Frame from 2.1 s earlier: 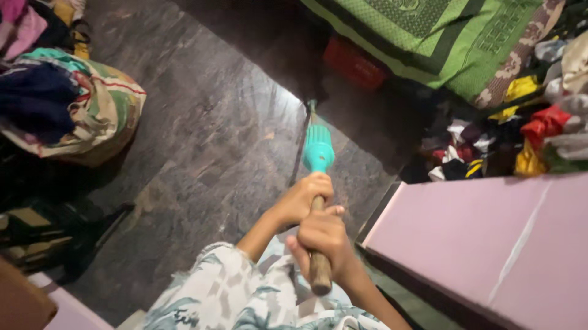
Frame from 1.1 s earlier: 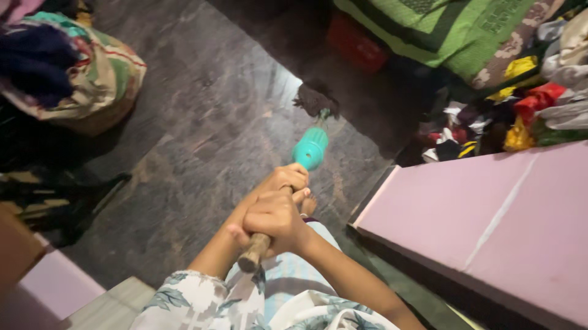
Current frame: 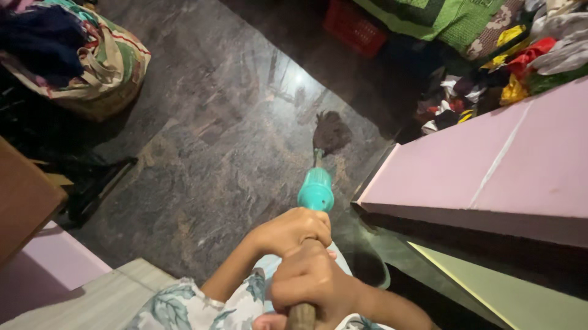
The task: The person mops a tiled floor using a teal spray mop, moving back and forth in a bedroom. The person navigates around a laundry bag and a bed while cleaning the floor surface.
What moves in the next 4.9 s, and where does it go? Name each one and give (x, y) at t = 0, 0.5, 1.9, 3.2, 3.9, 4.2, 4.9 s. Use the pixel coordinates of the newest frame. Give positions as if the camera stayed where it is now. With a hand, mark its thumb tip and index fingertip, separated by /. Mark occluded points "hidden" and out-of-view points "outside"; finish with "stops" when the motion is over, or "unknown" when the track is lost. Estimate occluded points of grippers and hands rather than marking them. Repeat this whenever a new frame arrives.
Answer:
mop with teal wringer: (316, 194) (330, 167) (311, 222) (356, 108) (166, 210) (131, 244) (170, 142)
left hand: (327, 257)/(315, 248) (323, 209)/(314, 205) (308, 261)/(297, 257) (354, 136)/(340, 137) (182, 270)/(189, 243) (195, 238)/(193, 249) (232, 146)/(232, 155)
right hand: (265, 319)/(305, 305) (237, 239)/(272, 243) (219, 308)/(246, 302) (292, 142)/(311, 144) (152, 329)/(166, 304) outside/(179, 329) (221, 178)/(242, 170)

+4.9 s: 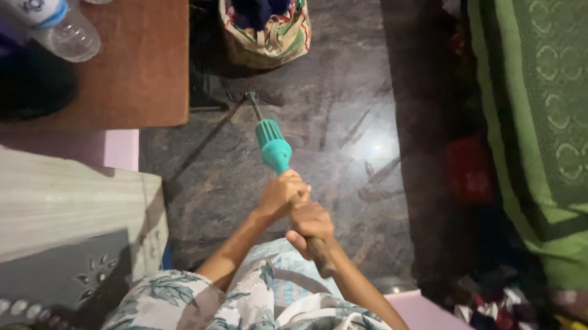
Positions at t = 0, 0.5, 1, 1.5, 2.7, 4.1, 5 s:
mop with teal wringer: (276, 151) (299, 141) (307, 213) (313, 154) (396, 131) (419, 26) (430, 22)
left hand: (310, 191)/(302, 197) (336, 169)/(326, 177) (343, 249)/(332, 251) (329, 185)/(318, 188) (415, 195)/(425, 185) (421, 77)/(413, 79) (432, 92)/(423, 86)
right hand: (288, 232)/(307, 237) (321, 208)/(341, 213) (291, 302)/(314, 313) (281, 207)/(300, 222) (454, 181)/(449, 196) (419, 65)/(418, 76) (446, 59)/(448, 76)

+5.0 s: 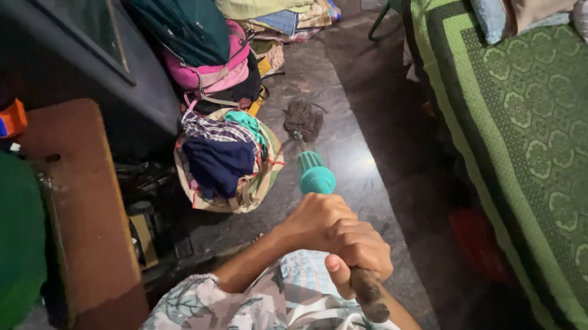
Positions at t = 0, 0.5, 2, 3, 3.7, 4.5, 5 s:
mop with teal wringer: (317, 180) (345, 105) (358, 162) (384, 112) (357, 214) (416, 122) (422, 112)
left hand: (350, 239)/(339, 232) (360, 158)/(355, 156) (386, 225)/(372, 224) (387, 169)/(379, 168) (356, 276)/(350, 265) (422, 175)/(411, 173) (421, 164)/(414, 160)
right hand: (329, 256)/(342, 265) (342, 157)/(354, 171) (371, 246)/(382, 256) (371, 168)/(381, 181) (338, 306)/(352, 325) (423, 173)/(429, 191) (414, 158)/(421, 171)

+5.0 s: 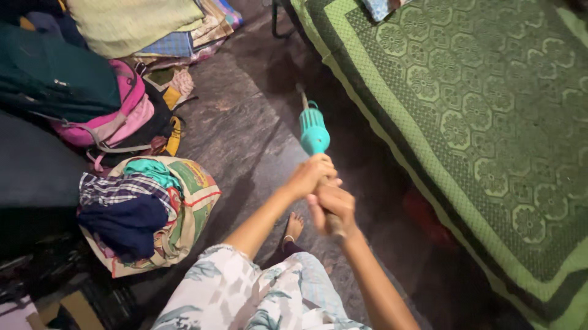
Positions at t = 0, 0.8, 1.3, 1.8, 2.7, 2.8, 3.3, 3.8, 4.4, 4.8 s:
mop with teal wringer: (314, 138) outside (321, 248) (326, 137) outside outside (335, 304) (356, 210) outside outside
left hand: (337, 183)/(331, 181) outside (353, 294)/(342, 285) (330, 189)/(324, 185) outside outside outside (353, 261)/(340, 255) outside outside
right hand: (310, 195)/(321, 207) outside outside (303, 209)/(317, 210) outside outside outside (306, 302)/(326, 308) outside outside

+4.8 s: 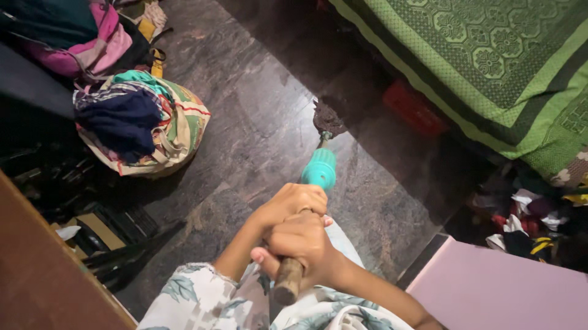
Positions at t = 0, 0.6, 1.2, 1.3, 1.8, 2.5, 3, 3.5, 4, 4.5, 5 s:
mop with teal wringer: (319, 174) (339, 119) (362, 93) (355, 109) (286, 186) (297, 98) (290, 103) (287, 208) (276, 169) (249, 110) (249, 127)
left hand: (330, 224)/(310, 218) (345, 168)/(330, 166) (372, 126)/(372, 126) (367, 150)/(369, 146) (349, 235)/(352, 224) (345, 137)/(345, 133) (343, 139)/(343, 134) (366, 243)/(362, 234) (359, 186)/(350, 192) (314, 120)/(309, 127) (316, 145)/(313, 155)
right hand: (255, 255)/(282, 259) (290, 180)/(312, 189) (345, 120)/(359, 134) (339, 145)/(353, 160) (342, 299)/(350, 286) (360, 134)/(361, 148) (368, 129)/(363, 147) (415, 272)/(419, 288) (399, 202)/(396, 216) (328, 108)/(337, 124) (304, 157)/(323, 169)

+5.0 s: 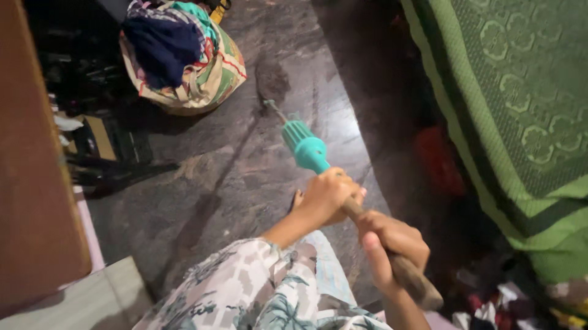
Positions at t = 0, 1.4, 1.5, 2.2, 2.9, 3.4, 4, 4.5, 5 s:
mop with teal wringer: (310, 151) (332, 132) (334, 130) (291, 248) (322, 199) (376, 151) (332, 259) (273, 304) (369, 221)
left hand: (362, 194)/(353, 200) (341, 178)/(332, 175) (344, 176)/(334, 172) (301, 315)/(286, 304) (320, 252)/(312, 247) (374, 201)/(366, 191) (325, 320)/(325, 314) outside (355, 263)/(358, 260)
right hand: (367, 233)/(379, 252) (303, 206)/(316, 210) (307, 201)/(320, 207) outside (260, 295)/(280, 305) (343, 214)/(356, 224) outside outside (319, 284)/(331, 299)

